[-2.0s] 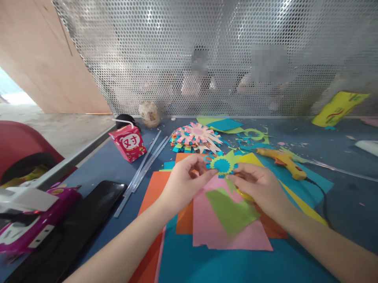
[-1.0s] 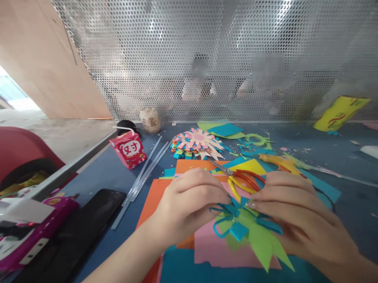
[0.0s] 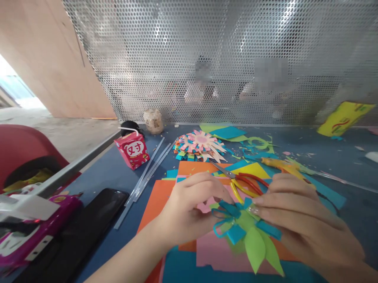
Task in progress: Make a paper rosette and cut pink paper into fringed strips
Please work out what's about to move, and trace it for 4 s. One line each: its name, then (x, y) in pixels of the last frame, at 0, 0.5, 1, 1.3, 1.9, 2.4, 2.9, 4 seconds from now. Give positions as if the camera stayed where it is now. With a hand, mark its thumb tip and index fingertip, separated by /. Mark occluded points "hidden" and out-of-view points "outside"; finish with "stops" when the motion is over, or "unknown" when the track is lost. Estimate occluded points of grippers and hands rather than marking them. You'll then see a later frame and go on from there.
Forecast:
green and blue paper rosette: (243, 218) (229, 182) (223, 178) (222, 176) (223, 175) (228, 182) (228, 183) (226, 175)
left hand: (235, 210)/(235, 209) (225, 191)/(222, 188) (224, 189)/(218, 188) (222, 185)/(215, 185) (219, 181)/(213, 177) (225, 188)/(217, 185) (226, 190)/(216, 187) (226, 182)/(216, 181)
right hand: (268, 208)/(255, 217) (241, 188)/(240, 185) (231, 186)/(231, 181) (229, 192)/(232, 176) (228, 194)/(227, 173) (231, 189)/(233, 173) stops

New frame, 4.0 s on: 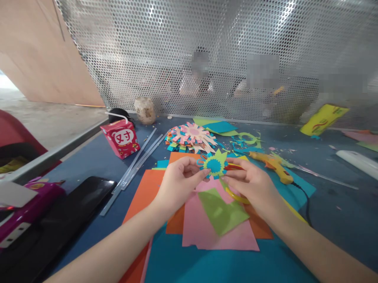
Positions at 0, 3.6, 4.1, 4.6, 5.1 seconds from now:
green and blue paper rosette: (214, 165) (240, 206) (240, 202) (193, 140) (197, 149)
left hand: (213, 171)/(204, 170) (220, 203)/(228, 208) (218, 195)/(224, 201) (194, 152)/(185, 157) (200, 157)/(192, 162)

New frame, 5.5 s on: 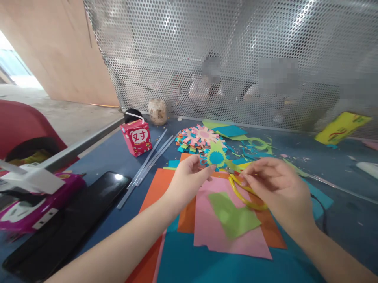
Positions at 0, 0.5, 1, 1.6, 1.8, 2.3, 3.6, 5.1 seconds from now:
green and blue paper rosette: (216, 158) (214, 153) (228, 168) (228, 165) (230, 166) (231, 173) (231, 166) (213, 167)
left hand: (218, 166)/(208, 170) (215, 160)/(209, 164) (228, 175)/(220, 178) (227, 173)/(219, 180) (228, 176)/(225, 184) (232, 181)/(225, 186) (224, 166)/(224, 180) (207, 165)/(206, 174)
right hand: (245, 175)/(253, 168) (240, 182)/(241, 180) (230, 180)/(238, 171) (228, 181)/(236, 168) (228, 181)/(237, 170) (226, 184)/(237, 170) (225, 189)/(237, 182) (231, 202)/(227, 181)

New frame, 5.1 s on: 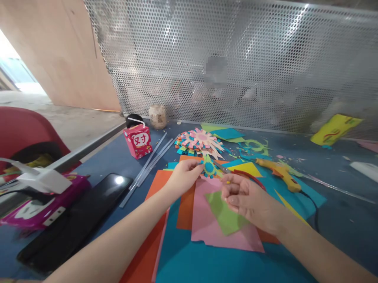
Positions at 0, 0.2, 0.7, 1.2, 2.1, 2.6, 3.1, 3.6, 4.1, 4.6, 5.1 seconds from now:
right hand: (225, 198)/(222, 180) (242, 207)/(231, 185) (237, 197)/(233, 182) (238, 198)/(231, 181) (236, 193)/(231, 178) (236, 189)/(233, 178) (235, 196)/(228, 177) (239, 195)/(230, 176) (241, 187)/(233, 172) (239, 196)/(234, 176) (236, 197)/(241, 187)

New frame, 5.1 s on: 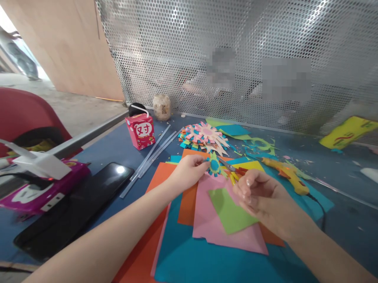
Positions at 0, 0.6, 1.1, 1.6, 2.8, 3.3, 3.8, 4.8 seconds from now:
green and blue paper rosette: (214, 166) (215, 166) (223, 169) (231, 169) (236, 162) (230, 164) (225, 159) (228, 165)
left hand: (209, 164)/(203, 172) (210, 164)/(205, 173) (217, 165)/(213, 175) (220, 163)/(215, 172) (225, 171)/(223, 160) (226, 171)/(217, 158) (222, 165)/(211, 155) (229, 173)/(218, 161)
right hand: (245, 197)/(252, 187) (263, 195)/(270, 185) unknown

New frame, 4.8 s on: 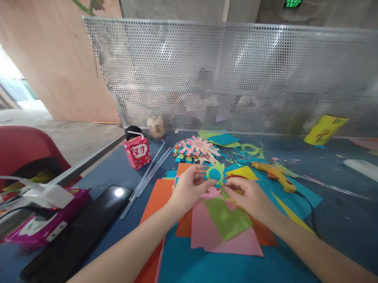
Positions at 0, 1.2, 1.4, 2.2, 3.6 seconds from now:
green and blue paper rosette: (215, 175) (214, 176) (214, 177) (217, 180) (196, 183)
scissors with red and yellow handles: (234, 187) (234, 187) (234, 187) (234, 187) (240, 175)
left hand: (218, 181)/(209, 171) (216, 184)/(208, 171) (216, 185)/(208, 171) (221, 187)/(214, 178) (219, 223)/(223, 200)
right hand: (222, 187)/(223, 194) (224, 190)/(227, 198) (224, 189)/(227, 198) (222, 188)/(227, 197) (239, 179)/(243, 175)

